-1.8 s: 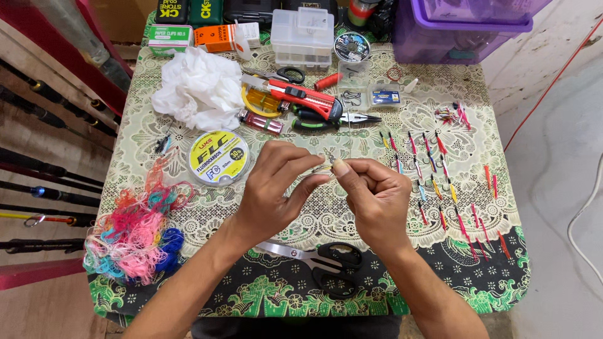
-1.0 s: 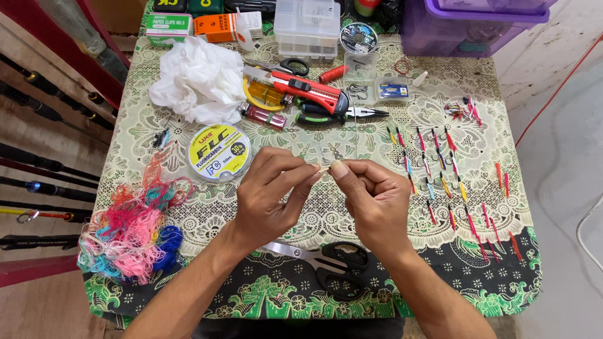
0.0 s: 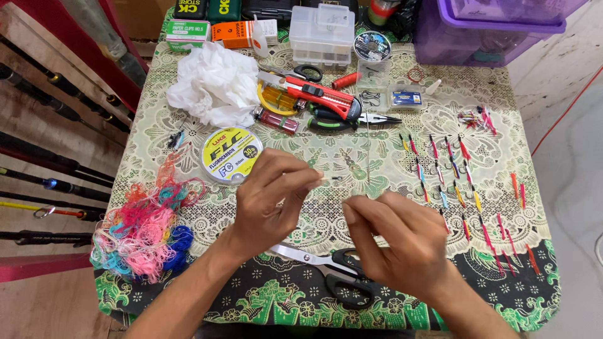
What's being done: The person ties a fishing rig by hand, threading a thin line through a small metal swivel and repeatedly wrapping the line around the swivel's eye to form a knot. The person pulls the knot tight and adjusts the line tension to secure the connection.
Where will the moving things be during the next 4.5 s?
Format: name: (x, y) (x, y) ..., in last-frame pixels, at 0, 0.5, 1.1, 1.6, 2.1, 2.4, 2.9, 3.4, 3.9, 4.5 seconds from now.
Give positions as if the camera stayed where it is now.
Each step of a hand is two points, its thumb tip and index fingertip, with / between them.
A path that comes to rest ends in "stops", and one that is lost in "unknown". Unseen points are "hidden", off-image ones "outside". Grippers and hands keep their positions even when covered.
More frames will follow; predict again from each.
small swivel rig with yellow tuft and thread wrapping: (333, 178) (348, 213) (343, 205) (343, 203) (355, 224) (355, 224) (340, 199) (354, 221) (344, 204) (350, 210)
left hand: (315, 180)/(320, 176) (325, 205)/(337, 207) (326, 204)/(333, 199) (323, 202)/(332, 198) (330, 216)/(342, 215) (333, 218)/(343, 217) (321, 200)/(328, 197) (326, 214)/(343, 214) (328, 206)/(331, 200) (328, 207)/(337, 204)
right hand: (347, 208)/(349, 205) (369, 191)/(370, 190) (346, 210)/(343, 204) (360, 221)/(357, 222) (366, 201)/(367, 202) (363, 202)/(363, 200) (342, 220)/(342, 216) (373, 204)/(373, 201) (343, 213)/(345, 213) (365, 218)/(367, 214)

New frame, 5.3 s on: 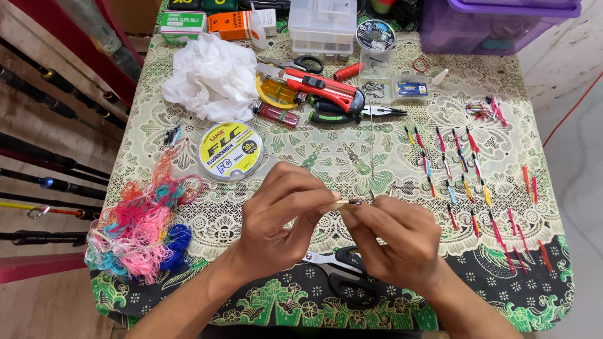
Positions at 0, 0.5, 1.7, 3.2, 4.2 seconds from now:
right hand: (346, 212)/(348, 212) (370, 211)/(371, 214) (362, 220)/(360, 218) (370, 212)/(370, 208) (350, 218)/(348, 216)

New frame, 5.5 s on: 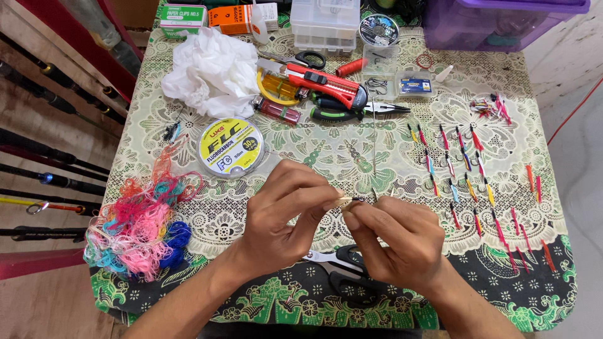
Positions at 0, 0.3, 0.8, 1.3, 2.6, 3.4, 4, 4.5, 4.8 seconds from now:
small swivel rig with yellow tuft and thread wrapping: (351, 199) (353, 199) (359, 218) (354, 204) (355, 204) (358, 207) (352, 196) (350, 191) (357, 204)
left hand: (330, 199)/(338, 196) (333, 201)/(340, 196) (336, 209)/(351, 211) (337, 203)/(340, 199) (337, 205)/(342, 201) (335, 206)/(346, 202) (338, 197)/(339, 195) (332, 195)/(336, 191) (338, 201)/(347, 200)
right hand: (352, 215)/(351, 215) (361, 219)/(359, 217) (375, 200)/(372, 202) (356, 210)/(357, 204) (357, 208)/(352, 200) (371, 200)/(375, 202) (350, 205)/(353, 198) (352, 213)/(352, 211) (368, 207)/(369, 205)

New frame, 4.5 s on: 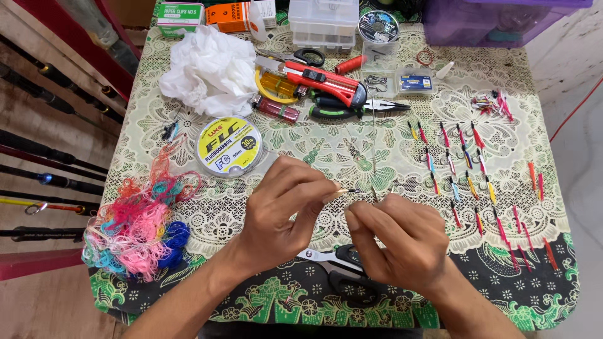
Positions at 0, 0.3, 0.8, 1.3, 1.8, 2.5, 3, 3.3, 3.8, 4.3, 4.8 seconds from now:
small swivel rig with yellow tuft and thread wrapping: (349, 190) (355, 204) (360, 216) (351, 191) (347, 180) (346, 176) (347, 177) (349, 182) (348, 182) (353, 195) (355, 200)
left hand: (330, 195)/(334, 191) (337, 200)/(345, 199) (337, 208)/(348, 212) (336, 195)/(338, 193) (335, 187)/(336, 184) (332, 176)/(337, 176) (332, 180)/(334, 180) (334, 182)/(336, 181) (331, 183)/(333, 183) (340, 195)/(343, 192) (342, 199)/(343, 198)
right hand: (351, 213)/(350, 211) (367, 206)/(368, 205) (370, 196)/(369, 195) (353, 198)/(354, 194) (342, 200)/(342, 196) (344, 194)/(339, 197) (346, 199)/(348, 198) (356, 195)/(359, 195) (361, 192)/(362, 196) (369, 189)/(370, 189) (356, 188)/(356, 186)

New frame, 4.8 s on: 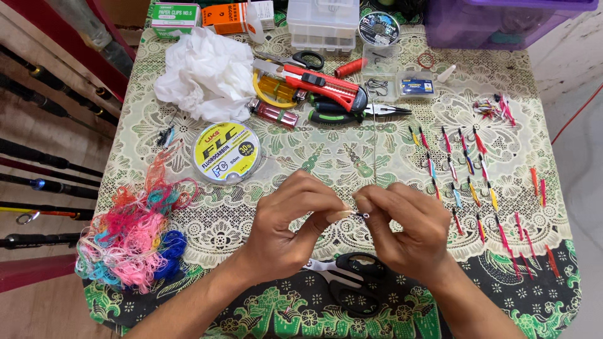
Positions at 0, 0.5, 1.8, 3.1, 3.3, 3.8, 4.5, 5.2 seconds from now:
small swivel rig with yellow tuft and thread wrapping: (357, 214) (345, 190) (355, 210) (358, 218) (359, 219) (347, 198) (356, 211) (353, 204)
left hand: (343, 212)/(345, 211) (329, 192)/(331, 194) (341, 209)/(342, 208) (339, 212)/(349, 212) (337, 212)/(349, 213) (329, 198)/(334, 198) (338, 207)/(345, 206) (338, 204)/(338, 204)
right hand: (358, 199)/(357, 197) (347, 212)/(347, 212) (354, 207)/(354, 200) (373, 196)/(374, 201) (365, 198)/(366, 201) (345, 214)/(347, 216) (370, 202)/(373, 207) (353, 209)/(354, 205)

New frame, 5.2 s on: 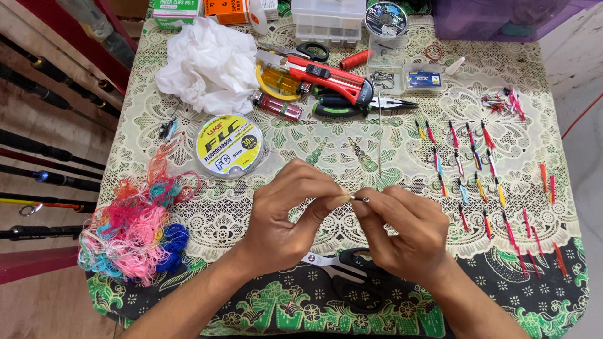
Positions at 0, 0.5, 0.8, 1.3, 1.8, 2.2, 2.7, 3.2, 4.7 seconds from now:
small swivel rig with yellow tuft and thread wrapping: (358, 198) (353, 186) (355, 190) (360, 206) (362, 205) (354, 191) (358, 199) (361, 208) (361, 201)
right hand: (358, 203)/(359, 199) (356, 208)/(358, 208) (365, 203)/(366, 206) (375, 193)/(376, 193) (363, 193)/(363, 193) (352, 205)/(352, 207) (373, 198)/(374, 200) (370, 191)/(371, 196) (364, 201)/(363, 197)

